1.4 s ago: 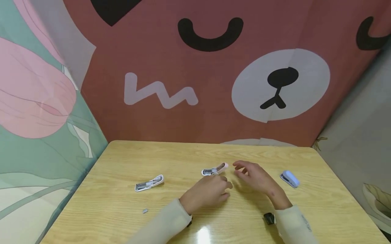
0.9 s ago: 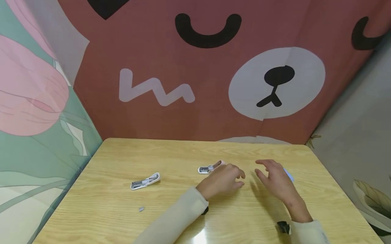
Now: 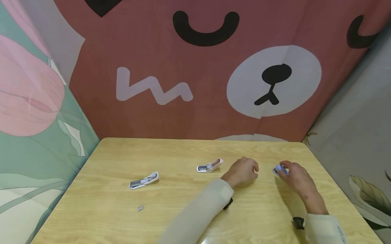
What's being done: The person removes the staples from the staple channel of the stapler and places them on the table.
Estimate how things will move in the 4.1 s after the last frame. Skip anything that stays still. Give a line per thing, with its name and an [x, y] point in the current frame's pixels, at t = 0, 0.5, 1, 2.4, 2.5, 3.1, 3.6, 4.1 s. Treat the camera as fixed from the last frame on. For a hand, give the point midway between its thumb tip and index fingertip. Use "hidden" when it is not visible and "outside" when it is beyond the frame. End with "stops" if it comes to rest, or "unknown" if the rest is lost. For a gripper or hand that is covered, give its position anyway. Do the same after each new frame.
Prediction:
left hand: [260, 174] [266, 170] [270, 169] [270, 171] stops
right hand: [281, 168] [280, 168] [276, 170] [273, 171] [274, 171] [279, 168] [282, 169] [284, 169]

